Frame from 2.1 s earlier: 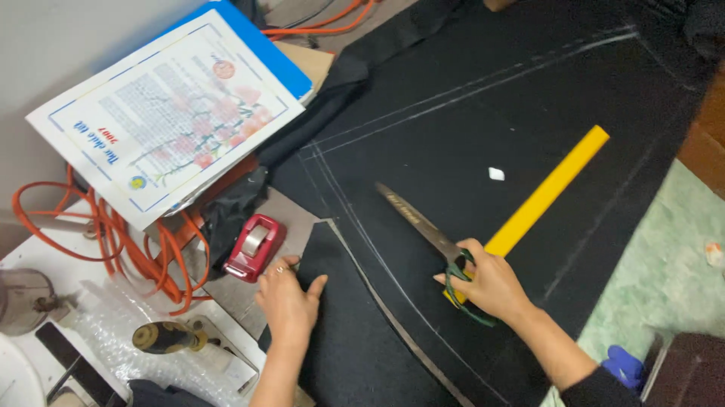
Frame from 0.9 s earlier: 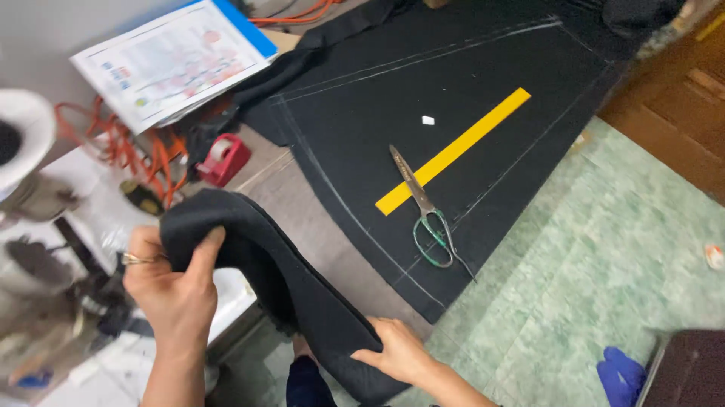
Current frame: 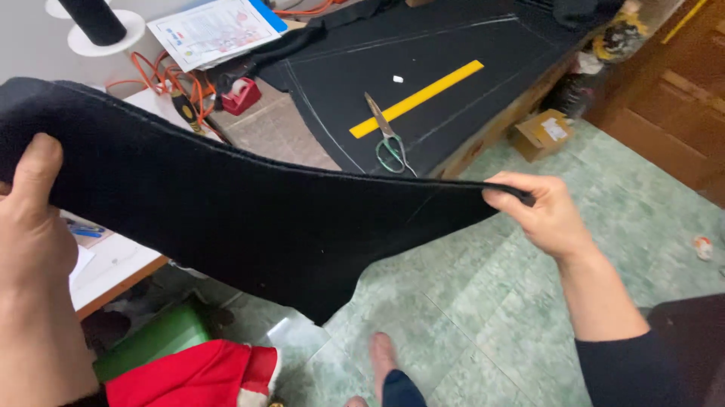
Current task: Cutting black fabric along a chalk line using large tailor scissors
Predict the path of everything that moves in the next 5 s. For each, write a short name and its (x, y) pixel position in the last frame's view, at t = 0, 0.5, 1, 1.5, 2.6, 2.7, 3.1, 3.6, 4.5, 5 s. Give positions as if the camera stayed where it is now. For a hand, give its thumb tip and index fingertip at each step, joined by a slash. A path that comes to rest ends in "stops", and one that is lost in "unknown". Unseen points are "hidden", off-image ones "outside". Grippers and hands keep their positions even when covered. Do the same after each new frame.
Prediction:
black fabric offcut: (278, 220) (368, 230) (442, 180) (467, 200) (435, 319) (445, 322) (458, 325) (436, 291) (420, 223) (376, 156)
left hand: (48, 135)/(34, 100) (284, 163)/(274, 168) (508, 164)/(484, 159) (491, 186)/(503, 172) (414, 226)/(422, 226) (412, 227)/(420, 228) (429, 211)/(437, 215) (454, 223)/(460, 231) (409, 173)/(409, 169) (378, 64)/(381, 68)
right hand: (487, 195)/(484, 194) (500, 195)/(496, 197) (497, 207)/(487, 191) (516, 192)/(527, 172) (532, 343)/(493, 345) (548, 364)/(506, 354) (537, 279)/(501, 257) (487, 230)/(466, 229) (461, 251)/(452, 250) (418, 102)/(387, 108)

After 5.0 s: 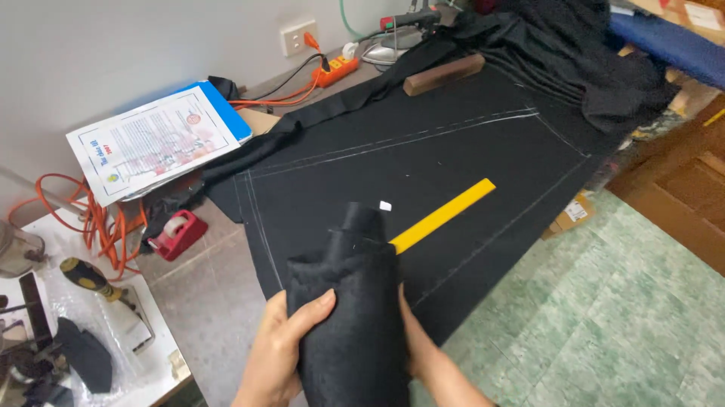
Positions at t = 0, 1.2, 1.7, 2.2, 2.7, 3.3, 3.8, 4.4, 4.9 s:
large green-handled tailor scissors: (362, 292) (362, 292) (362, 292) (370, 306) (371, 254) (284, 269) (258, 287) (248, 276) (244, 254)
black fabric offcut: (349, 317) (177, 148) (147, 139) stops
left hand: (330, 298)/(338, 291) (117, 130)/(104, 123) (259, 231)/(251, 205) (284, 226)/(274, 201) (243, 208)/(228, 192) (225, 208)/(230, 189) (234, 237)/(231, 229) (232, 232)/(233, 226) (233, 218)/(238, 231)
right hand: (401, 290)/(360, 283) (253, 75)/(243, 85) (371, 304)/(385, 298) (375, 335)/(381, 323) (357, 272)/(360, 266) (286, 272)/(290, 291) (265, 287)/(257, 315) (253, 273)/(246, 299) (246, 253)/(243, 278)

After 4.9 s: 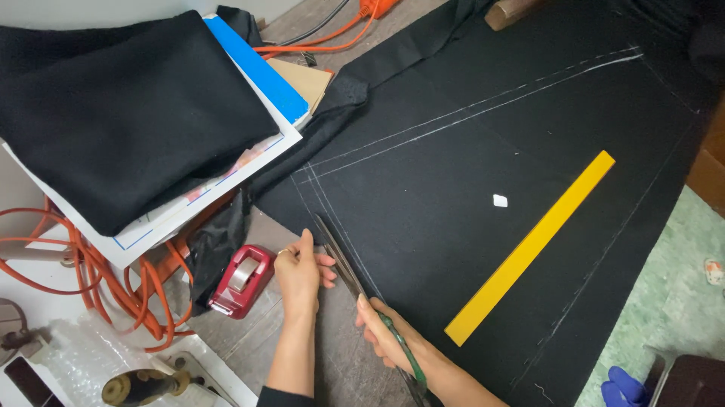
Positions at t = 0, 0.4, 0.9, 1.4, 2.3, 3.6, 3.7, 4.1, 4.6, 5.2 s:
large green-handled tailor scissors: (364, 300) (347, 276) (338, 266) (338, 264) (331, 248) (330, 242) (331, 241) (324, 224) stops
left hand: (306, 232)/(314, 247) (308, 231)/(308, 251) (309, 231)/(307, 249) (311, 232)/(309, 245) (296, 220)/(287, 198) (287, 198)/(280, 169) (286, 200)/(273, 169) stops
right hand: (359, 293)/(360, 326) (347, 273)/(344, 308) (343, 263)/(343, 300) (341, 285)/(338, 292) (336, 251)/(338, 293) (337, 252)/(334, 286) (341, 253)/(338, 286) (340, 236)/(336, 268) (349, 239)/(342, 269) (337, 229)/(328, 257)

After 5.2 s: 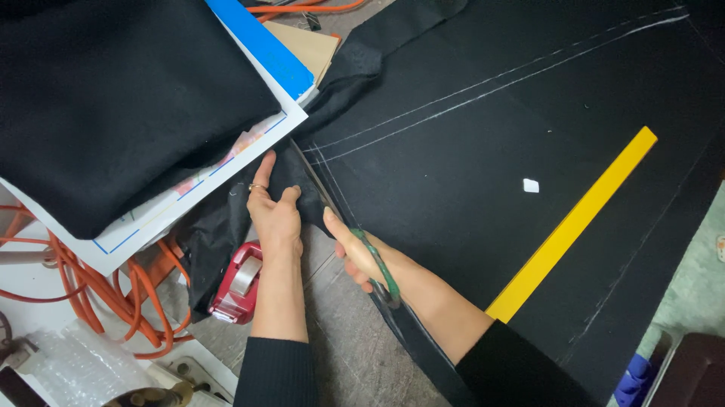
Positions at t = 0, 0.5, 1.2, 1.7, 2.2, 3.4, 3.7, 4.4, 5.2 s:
large green-handled tailor scissors: (334, 211) (339, 219) (333, 209) (331, 211) (359, 249) outside outside outside outside
left hand: (294, 188)/(269, 151) (293, 190)/(266, 154) (293, 193)/(268, 156) (290, 194)/(266, 157) (281, 190)/(260, 166) (563, 341)/(543, 304) unknown
right hand: (348, 217)/(338, 247) (361, 241)/(342, 258) (357, 232)/(335, 246) (334, 215)/(337, 246) (373, 239)/(353, 291) outside outside outside outside

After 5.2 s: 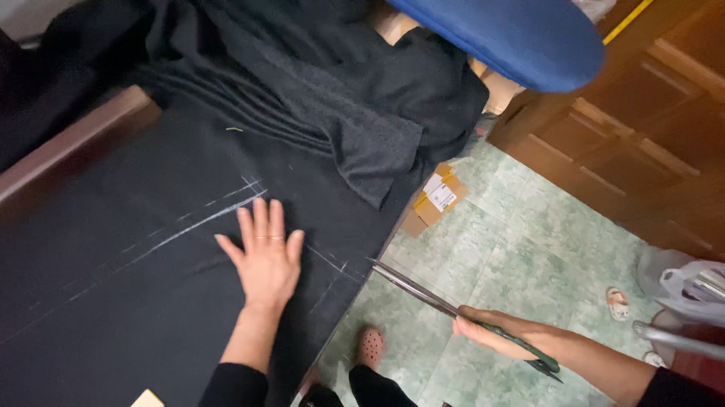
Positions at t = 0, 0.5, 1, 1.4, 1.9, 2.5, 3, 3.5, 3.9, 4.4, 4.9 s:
large green-handled tailor scissors: (453, 312) (428, 313) (428, 313) (415, 308) (413, 301) (416, 300) (415, 297) (418, 299) (405, 297) (394, 290) (396, 291)
left hand: (298, 237)/(272, 205) (305, 234)/(283, 201) (282, 200)/(263, 170) (328, 291)/(295, 253) (341, 296)/(300, 253) (343, 296)/(302, 252) stops
right hand: (458, 314)/(455, 339) (425, 323)/(440, 336) (424, 326)/(437, 340) (414, 321)/(429, 332) (409, 316)/(427, 327) (412, 311)/(435, 326) (417, 311)/(440, 325) (417, 310)/(438, 325) (401, 310)/(422, 324) (389, 297)/(409, 318) (393, 298)/(409, 323)

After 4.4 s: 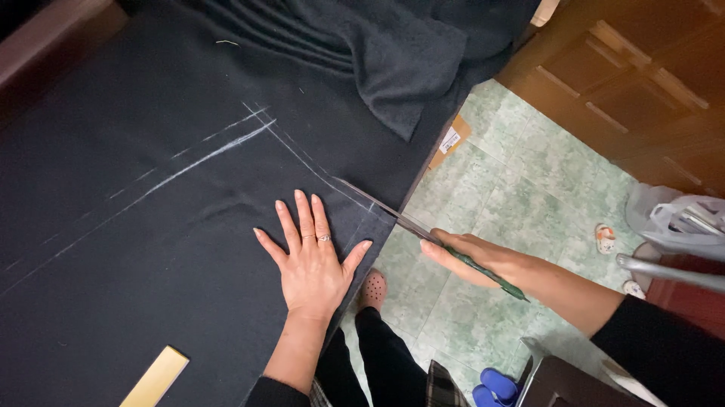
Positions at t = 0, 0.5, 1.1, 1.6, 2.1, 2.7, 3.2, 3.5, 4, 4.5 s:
large green-handled tailor scissors: (425, 234) (425, 234) (412, 229) (411, 228) (411, 231) (411, 224) (399, 217) (403, 220) (399, 219) (386, 212)
left hand: (370, 245)/(316, 198) (370, 245)/(316, 198) (373, 244)/(317, 197) (374, 244)/(317, 196) (375, 244)/(319, 197) (304, 171)/(275, 132) (311, 172)/(285, 131) (311, 170)/(285, 130) (307, 169)/(278, 131) unknown
right hand: (421, 242)/(442, 263) (422, 243)/(439, 267) (410, 240)/(428, 258) (406, 239)/(427, 256) (404, 242)/(420, 251) (412, 237)/(417, 228) (393, 224)/(413, 247) (398, 226)/(419, 249) (394, 228)/(417, 249) (378, 215)/(400, 240)

